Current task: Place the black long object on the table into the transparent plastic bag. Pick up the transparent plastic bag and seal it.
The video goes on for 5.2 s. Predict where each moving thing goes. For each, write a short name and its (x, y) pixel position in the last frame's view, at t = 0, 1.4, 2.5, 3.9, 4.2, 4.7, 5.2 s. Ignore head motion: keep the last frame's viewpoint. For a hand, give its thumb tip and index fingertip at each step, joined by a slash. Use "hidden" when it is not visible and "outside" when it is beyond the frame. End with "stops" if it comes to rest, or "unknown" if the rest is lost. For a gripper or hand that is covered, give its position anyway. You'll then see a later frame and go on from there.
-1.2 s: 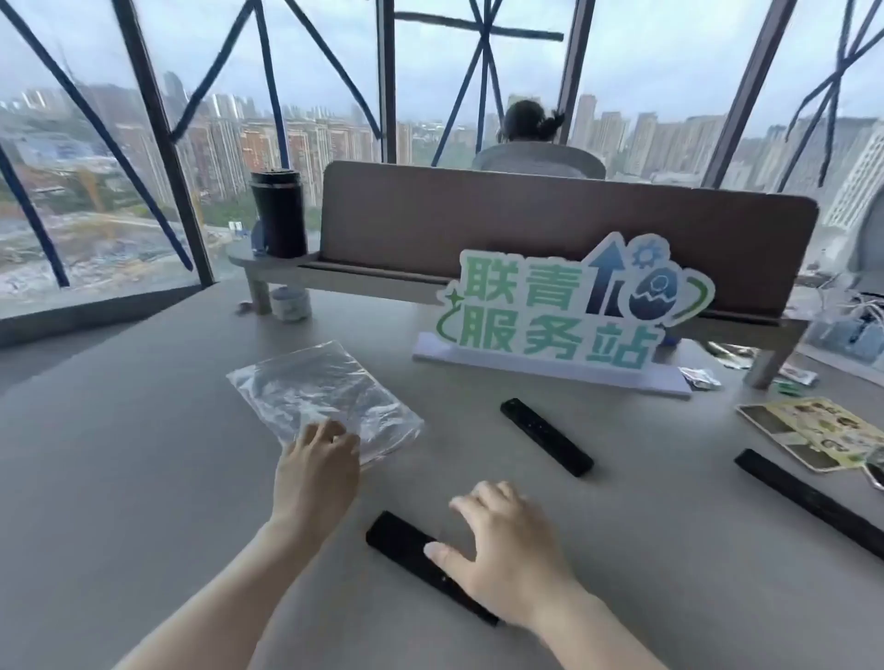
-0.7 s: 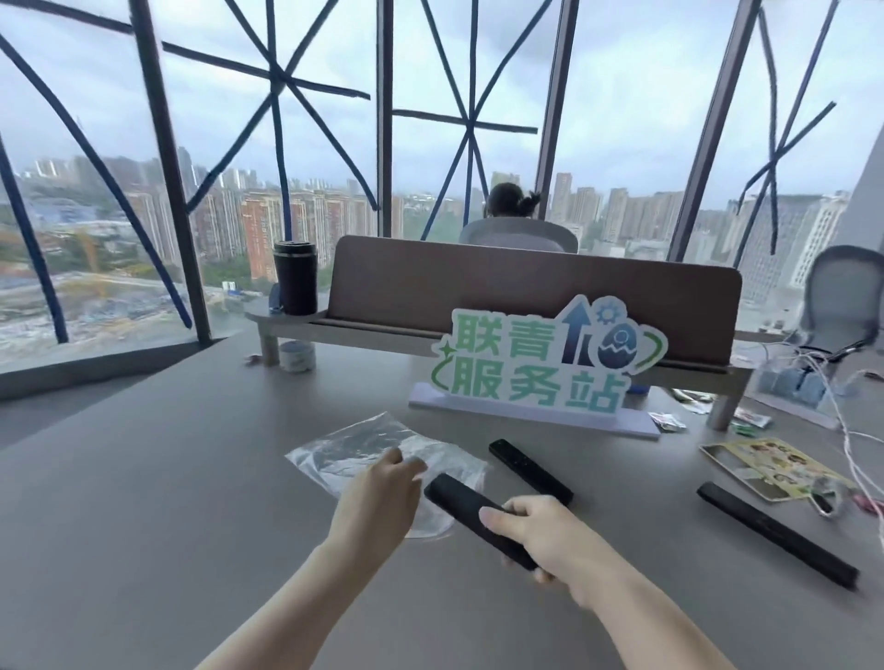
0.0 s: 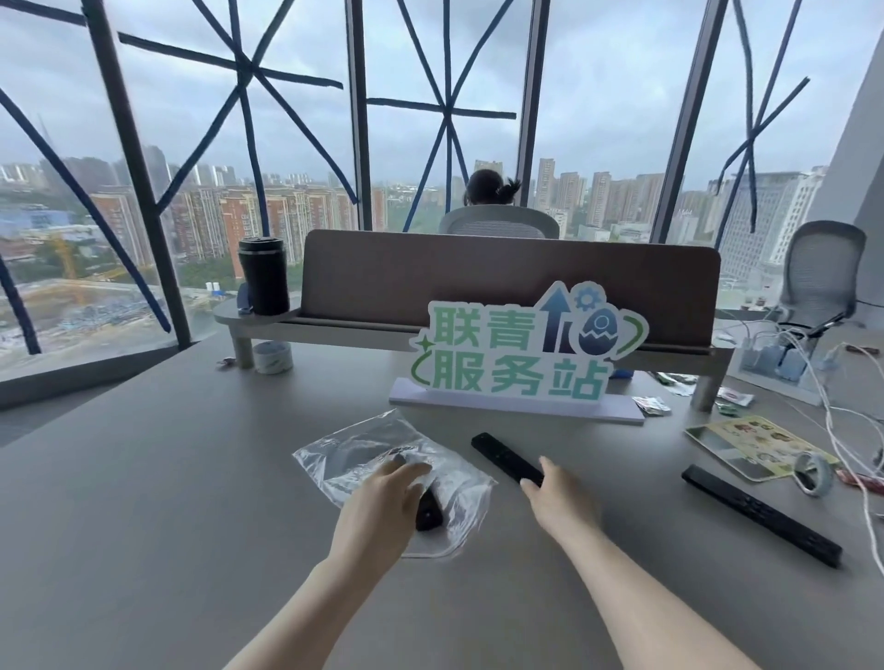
transparent plastic zip bag: (394, 479) (429, 495) (456, 506) (484, 462) (523, 521) (591, 523) (602, 515)
long black remote control: (761, 514) (761, 514) (688, 551) hidden hidden hidden hidden
left hand: (418, 482)/(432, 461) (483, 455)/(490, 451) (524, 476)/(527, 495) (426, 327)/(423, 319) (425, 382)/(427, 374) (537, 366)/(537, 374) (546, 349)/(544, 359)
right hand: (528, 476)/(543, 462) (549, 522)/(527, 524) (707, 593)/(741, 595) (584, 334)/(570, 332) (618, 377)/(638, 407) (542, 366)/(550, 366) (553, 344)/(563, 359)

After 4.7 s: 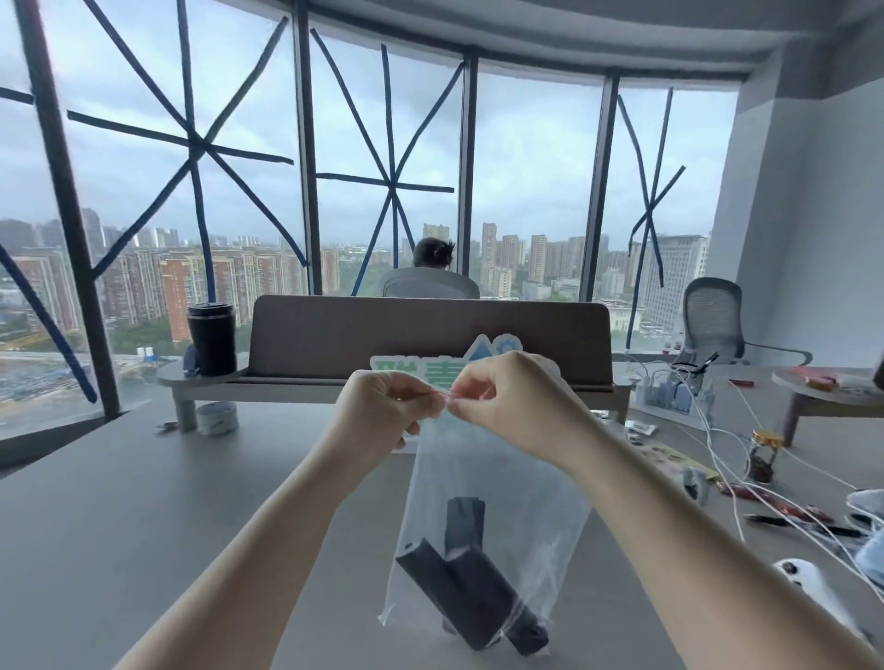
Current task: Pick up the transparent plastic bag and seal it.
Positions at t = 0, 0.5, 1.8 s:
transparent plastic zip bag: (483, 518) (492, 511) (335, 514)
left hand: (441, 400)/(442, 406) (447, 386)/(445, 394) (255, 393)/(262, 395)
right hand: (441, 399)/(450, 399) (451, 382)/(459, 393) (422, 382)/(433, 398)

